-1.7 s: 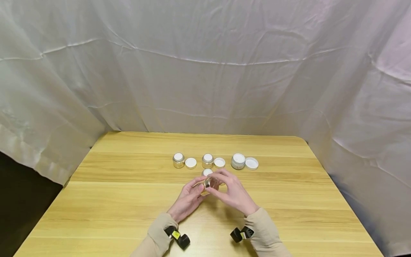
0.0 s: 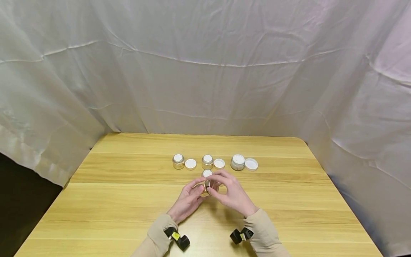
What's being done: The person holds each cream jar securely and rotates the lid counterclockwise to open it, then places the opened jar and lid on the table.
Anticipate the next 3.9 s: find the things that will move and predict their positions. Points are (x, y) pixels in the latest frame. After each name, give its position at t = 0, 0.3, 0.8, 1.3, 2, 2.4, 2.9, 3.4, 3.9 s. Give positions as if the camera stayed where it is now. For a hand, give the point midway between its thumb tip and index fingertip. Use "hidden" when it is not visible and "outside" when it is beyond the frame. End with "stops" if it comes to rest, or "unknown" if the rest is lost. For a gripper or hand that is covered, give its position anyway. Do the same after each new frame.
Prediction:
small gold cream jar: (202, 188) (202, 188) (202, 188) (202, 188) (203, 187) (204, 184) (196, 181) (186, 178) (177, 170)
shiny metallic jar lid with white lining: (211, 185) (211, 185) (211, 185) (212, 185) (211, 185) (215, 180) (212, 182) (202, 190) (199, 192)
left hand: (206, 184) (206, 184) (206, 183) (206, 183) (205, 182) (203, 179) (194, 175) (183, 173) (175, 164)
right hand: (208, 184) (208, 183) (208, 184) (207, 184) (210, 186) (212, 179) (210, 177) (203, 190) (196, 191)

